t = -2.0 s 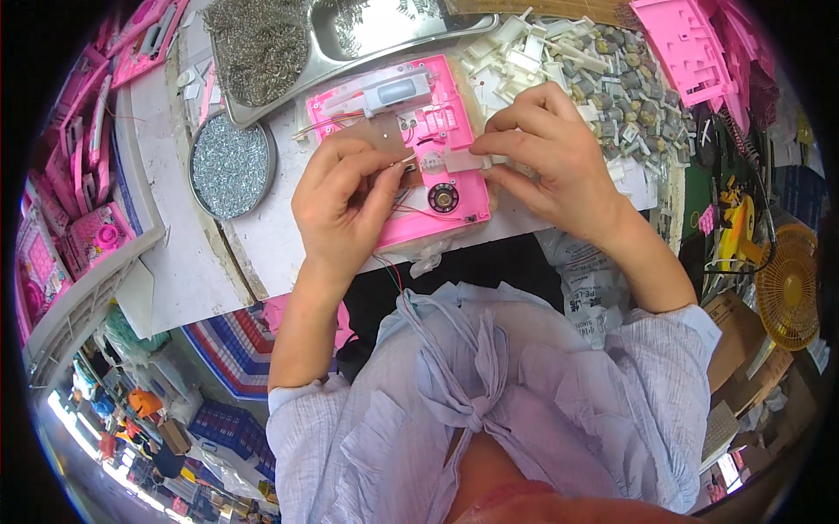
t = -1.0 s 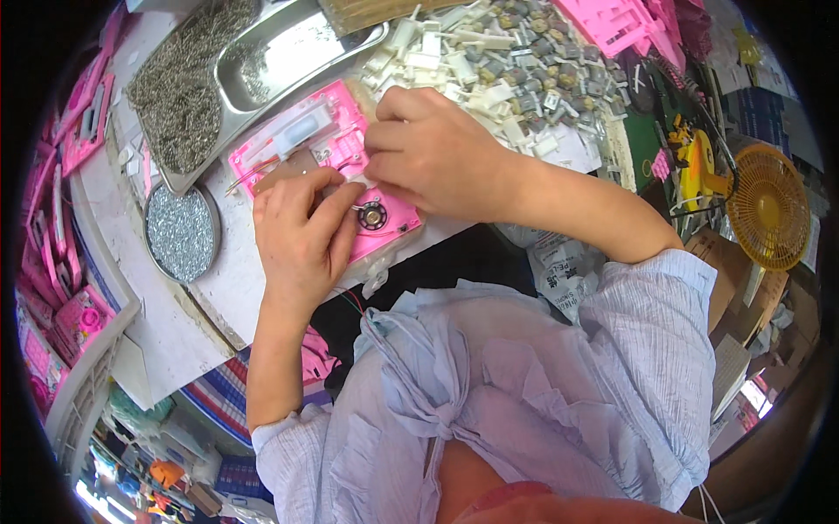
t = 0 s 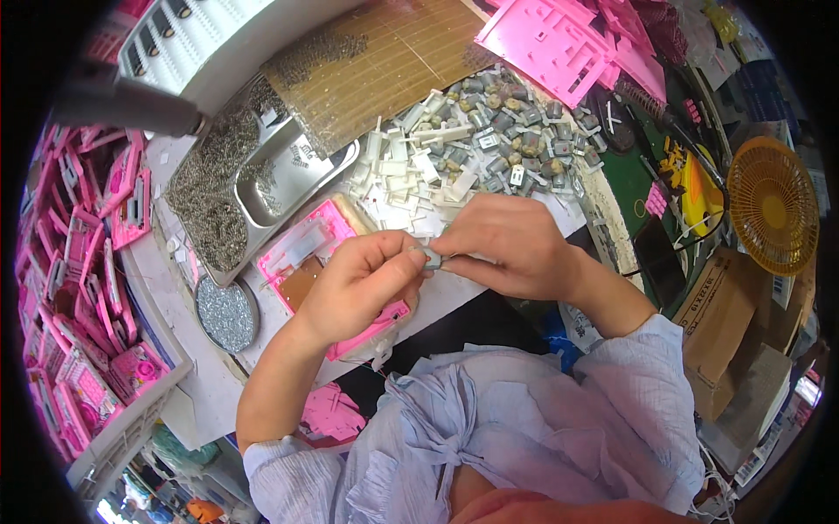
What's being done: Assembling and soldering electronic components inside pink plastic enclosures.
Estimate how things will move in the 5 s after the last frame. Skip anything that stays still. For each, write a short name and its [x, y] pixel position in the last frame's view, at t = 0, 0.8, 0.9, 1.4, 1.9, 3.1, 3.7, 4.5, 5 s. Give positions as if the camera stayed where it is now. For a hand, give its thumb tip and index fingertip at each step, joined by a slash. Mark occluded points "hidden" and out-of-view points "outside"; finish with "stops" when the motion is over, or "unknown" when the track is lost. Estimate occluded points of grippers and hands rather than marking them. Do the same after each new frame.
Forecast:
small grey motor: [430, 258] [530, 191] [523, 199] [473, 227] [457, 228] [384, 326] [392, 290] [350, 244] [349, 246]
left hand: [420, 250]/[424, 275] [457, 62]/[444, 58] [467, 58]/[449, 58] [459, 41]/[439, 40] [382, 307]/[382, 296] [382, 328]/[366, 325] [361, 287]/[341, 270] [309, 284]/[299, 283] [320, 298]/[310, 300]
right hand: [450, 265]/[439, 245] [538, 211]/[546, 203] [531, 216]/[539, 208] [484, 235]/[461, 210] [478, 237]/[451, 216] [406, 327]/[385, 324] [413, 290]/[396, 284] [364, 247]/[353, 229] [361, 240]/[353, 223]

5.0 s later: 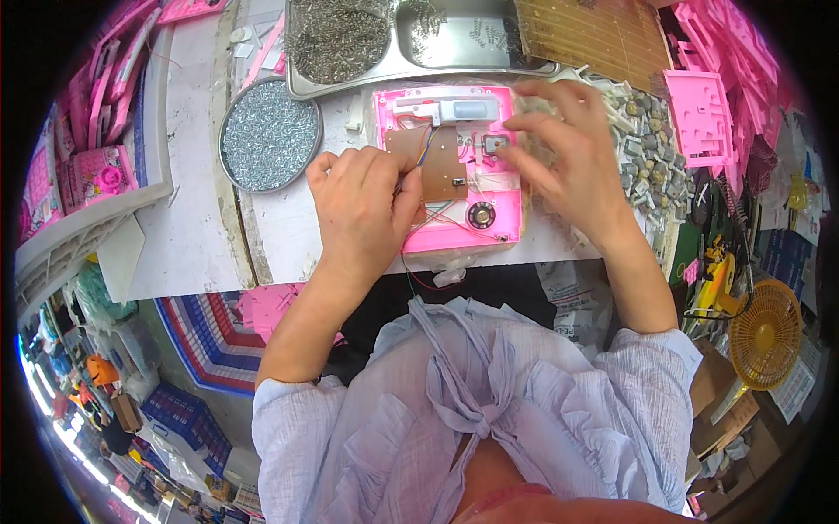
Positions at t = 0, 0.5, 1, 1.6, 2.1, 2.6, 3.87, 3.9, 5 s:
black soldering iron: hidden hidden hidden hidden hidden hidden [657, 250] [645, 243] [610, 219]
left hand: [414, 175]/[406, 171] [414, 157]/[409, 142] [394, 148]/[387, 145] [370, 133]/[355, 142] [370, 122]/[363, 129] [469, 151]/[475, 135] [480, 159]/[475, 152] stops
right hand: [512, 146]/[519, 126] [432, 139]/[427, 126] [434, 130]/[431, 114] [442, 132]/[442, 122] [433, 134]/[429, 116] [492, 152]/[496, 138] [640, 267]/[647, 235] [612, 257]/[626, 228] [559, 232]/[574, 211]

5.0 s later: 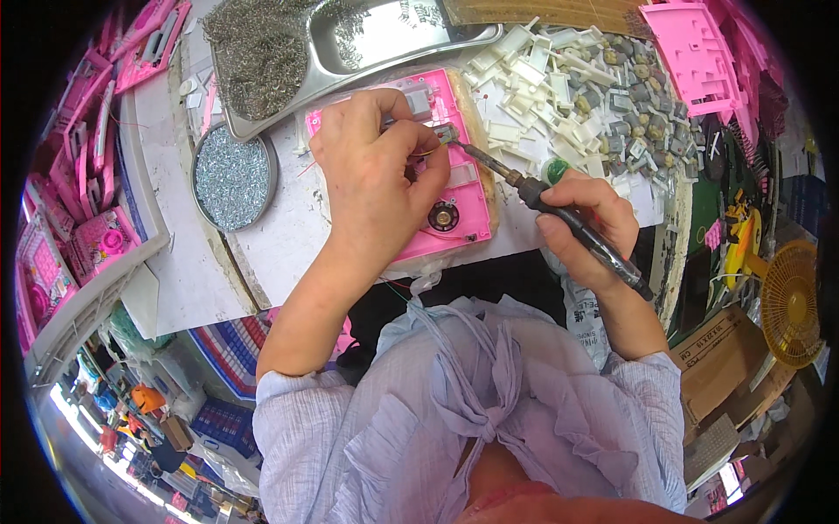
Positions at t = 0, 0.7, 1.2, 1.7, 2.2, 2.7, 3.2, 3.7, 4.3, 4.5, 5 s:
black soldering iron: [561, 214] [570, 215] [561, 200] [554, 196] [564, 202] [578, 204] [550, 179] [443, 93] [474, 137] [525, 146] [503, 197]
left hand: [435, 153]/[426, 147] [435, 152]/[424, 145] [435, 143]/[426, 136] [431, 143]/[425, 135] [432, 142]/[425, 136] [395, 145]/[364, 108] [374, 138]/[363, 124] [387, 138]/[384, 134] [386, 144]/[374, 143] stops
right hand: [534, 220]/[547, 194] [545, 224]/[557, 198] [538, 209]/[550, 181] [529, 207]/[541, 181] [540, 202]/[554, 188] [551, 204]/[566, 183] [519, 195]/[537, 160] [407, 119]/[407, 62] [437, 158]/[445, 111] [488, 160]/[517, 127] [479, 198]/[484, 185]

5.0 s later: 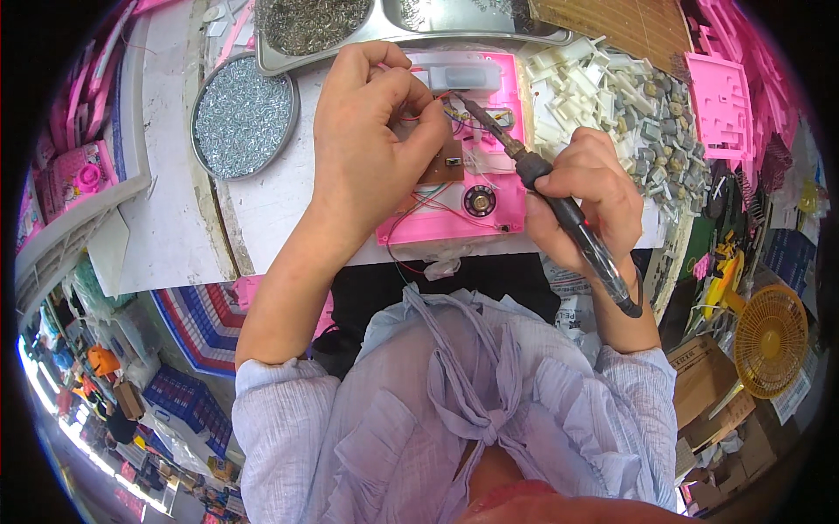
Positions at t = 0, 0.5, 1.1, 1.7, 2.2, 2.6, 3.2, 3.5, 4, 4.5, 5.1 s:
black soldering iron: [553, 194] [543, 190] [554, 194] [562, 189] [559, 188] [560, 187] [554, 185] [552, 184] [553, 182] [571, 191] [581, 196]
right hand: [522, 190]/[544, 178] [518, 193]/[531, 181] [529, 190]/[544, 181] [544, 184]/[558, 174] [537, 181]/[551, 173] [535, 180]/[552, 170] [533, 179]/[544, 166] [530, 178]/[540, 167] [529, 177]/[541, 164] [544, 188]/[566, 178] [551, 193]/[575, 181]

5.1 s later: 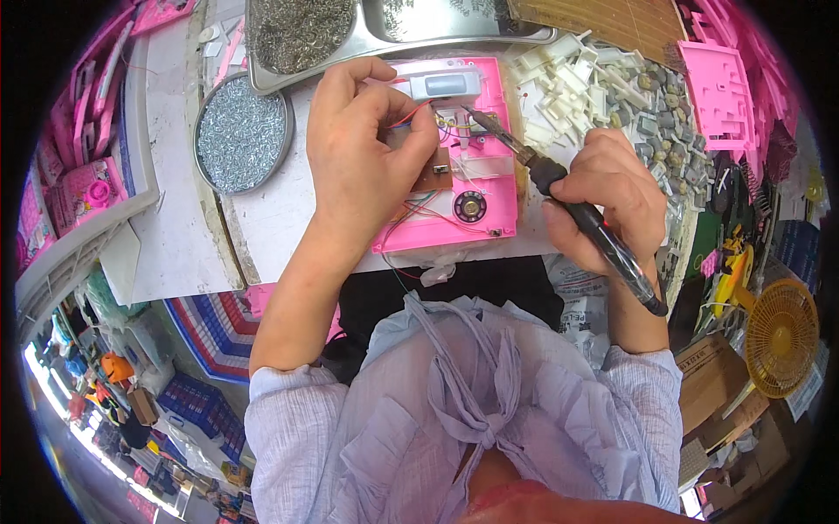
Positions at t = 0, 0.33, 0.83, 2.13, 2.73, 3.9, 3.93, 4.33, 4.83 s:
black soldering iron: [569, 196] [552, 191] [538, 186] [552, 197] [564, 195] [629, 202] [627, 198] [602, 184] [584, 242]
left hand: [424, 117]/[409, 115] [421, 120]/[408, 116] [423, 120]/[410, 117] [422, 119]/[409, 117] [421, 119]/[407, 117] [460, 161]/[468, 148] [459, 156]/[461, 144] [459, 163]/[458, 152] [456, 188]/[457, 176]
right hand: [540, 195]/[560, 182] [530, 189]/[541, 174] [516, 182]/[524, 169] [533, 193]/[543, 182] [541, 191]/[556, 181] [601, 203]/[628, 185] [603, 201]/[630, 181] [580, 198]/[603, 172] [563, 249]/[575, 232]

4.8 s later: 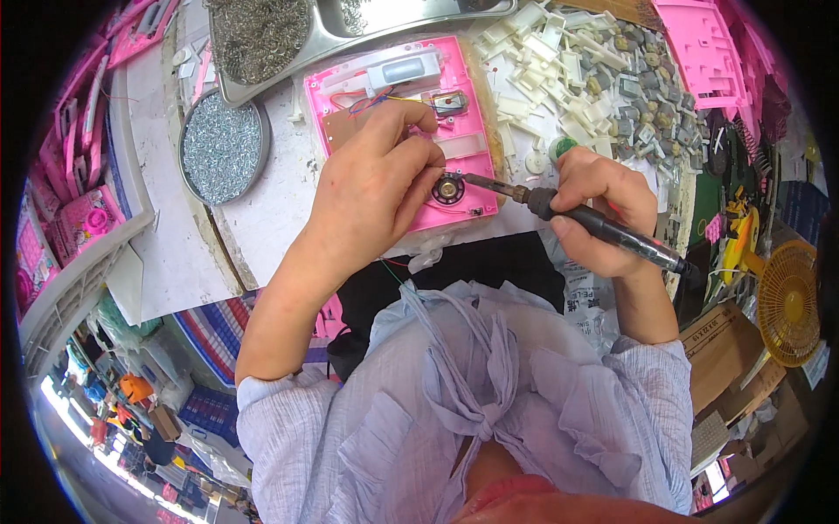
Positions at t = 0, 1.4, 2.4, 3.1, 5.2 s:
black soldering iron: [570, 212] [578, 215] [574, 212] [770, 294] [745, 156]
left hand: [433, 171]/[432, 159] [427, 184]/[437, 166] [436, 188]/[437, 174] [403, 177]/[416, 163] [420, 157]/[445, 120]
right hand: [550, 222]/[560, 203] [558, 226]/[568, 207] [554, 222]/[562, 201] [769, 287]/[774, 286] [472, 98]/[500, 96]

